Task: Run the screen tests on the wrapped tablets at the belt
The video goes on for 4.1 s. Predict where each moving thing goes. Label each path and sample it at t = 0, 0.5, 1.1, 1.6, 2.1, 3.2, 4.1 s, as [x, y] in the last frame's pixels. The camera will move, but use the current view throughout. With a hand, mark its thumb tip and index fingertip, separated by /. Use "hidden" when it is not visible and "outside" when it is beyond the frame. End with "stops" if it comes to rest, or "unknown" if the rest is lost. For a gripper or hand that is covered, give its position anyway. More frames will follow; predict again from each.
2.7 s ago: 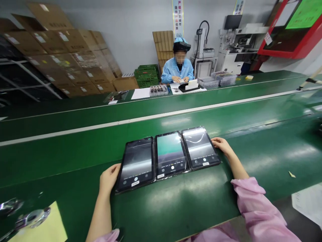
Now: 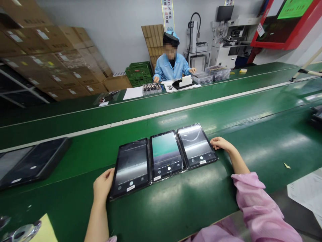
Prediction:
foam tray with three wrapped tablets: [166, 156] [166, 155] [166, 156] [166, 156] [166, 156] [162, 129] [171, 126]
wrapped tablet with dark screen: [35, 161] [35, 161] [35, 161] [35, 161] [35, 161] [35, 161] [71, 151]
left hand: [112, 170]/[116, 170] [113, 170]/[116, 169] [95, 168]/[115, 160] [97, 167]/[116, 160] [95, 168]/[110, 160] [154, 145]/[158, 141] [112, 154]/[96, 152]
right hand: [211, 144]/[211, 145] [210, 143]/[210, 144] [208, 134]/[204, 134] [209, 133]/[204, 133] [209, 134]/[203, 134] [210, 131]/[207, 132] [208, 133]/[206, 133]

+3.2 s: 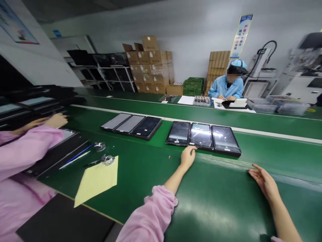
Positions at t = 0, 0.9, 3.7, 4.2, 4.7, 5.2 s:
wrapped tablet with dark screen: [146, 126] [153, 127] hidden outside outside outside
left hand: [191, 149]/[195, 147] [158, 139]/[151, 132] unknown

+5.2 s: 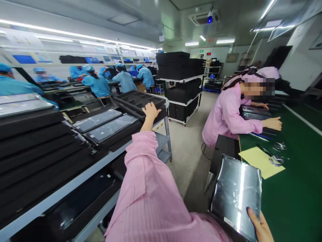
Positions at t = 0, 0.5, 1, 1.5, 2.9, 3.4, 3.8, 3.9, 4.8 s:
wrapped tablet with dark screen: [237, 195] [241, 201] [242, 204] [260, 209] [127, 119] hidden hidden hidden hidden
black foam tray: [139, 101] [111, 96] [110, 108] [108, 125] [108, 125] hidden hidden hidden hidden
left hand: [161, 110]/[154, 104] [132, 102]/[127, 105] unknown
right hand: [249, 207]/[245, 201] [250, 213]/[248, 204] [253, 215]/[248, 202] [266, 216]/[255, 206] [265, 215]/[252, 200] [273, 221]/[259, 205] outside unknown

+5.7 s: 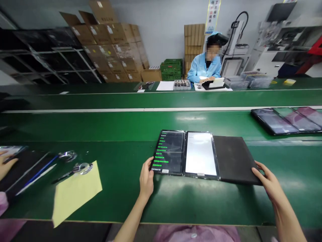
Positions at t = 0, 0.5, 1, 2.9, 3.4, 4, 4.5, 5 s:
foam tray with two wrapped tablets: [202, 156] [202, 170] stops
left hand: [150, 169]/[153, 159] [138, 168]/[144, 163] [150, 170]/[148, 159] [153, 173]/[150, 160] [153, 168]/[153, 158] [145, 172]/[154, 162] [150, 167]/[154, 155] [177, 160]/[179, 145]
right hand: [252, 166]/[250, 161] [189, 187]/[185, 173] [215, 182]/[209, 174] [213, 175]/[204, 171] unknown

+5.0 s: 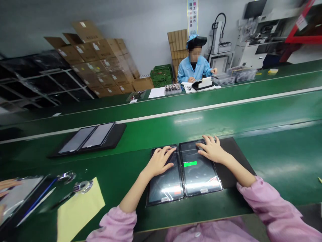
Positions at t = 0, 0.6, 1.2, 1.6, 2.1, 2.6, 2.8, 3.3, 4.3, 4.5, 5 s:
left hand: [175, 161]/[175, 147] [167, 150]/[169, 149] [175, 143]/[167, 148] [172, 147]/[165, 147] [173, 146]/[166, 148] [167, 137]/[165, 138] [174, 156]/[175, 149] [174, 159]/[177, 154] [173, 159]/[175, 146] [170, 163]/[170, 144] [154, 154]/[155, 145]
right hand: [196, 149]/[195, 144] [199, 138]/[197, 142] [191, 139]/[197, 141] [195, 142]/[198, 139] [193, 142]/[197, 139] [201, 139]/[202, 131] [206, 149]/[206, 144] [207, 150]/[208, 149] [208, 149]/[208, 147] [209, 148]/[205, 149] [206, 156]/[202, 163]

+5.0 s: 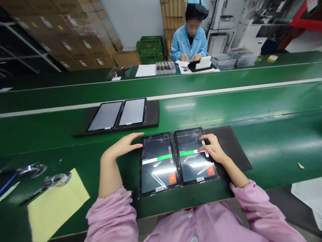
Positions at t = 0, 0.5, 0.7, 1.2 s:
left hand: [145, 144]/[146, 133] [142, 148]/[146, 136] [143, 146]/[147, 137] [170, 144]/[172, 134]
right hand: [203, 146]/[198, 152] [215, 140]/[205, 146] [212, 142]/[203, 148] [189, 160]/[187, 158]

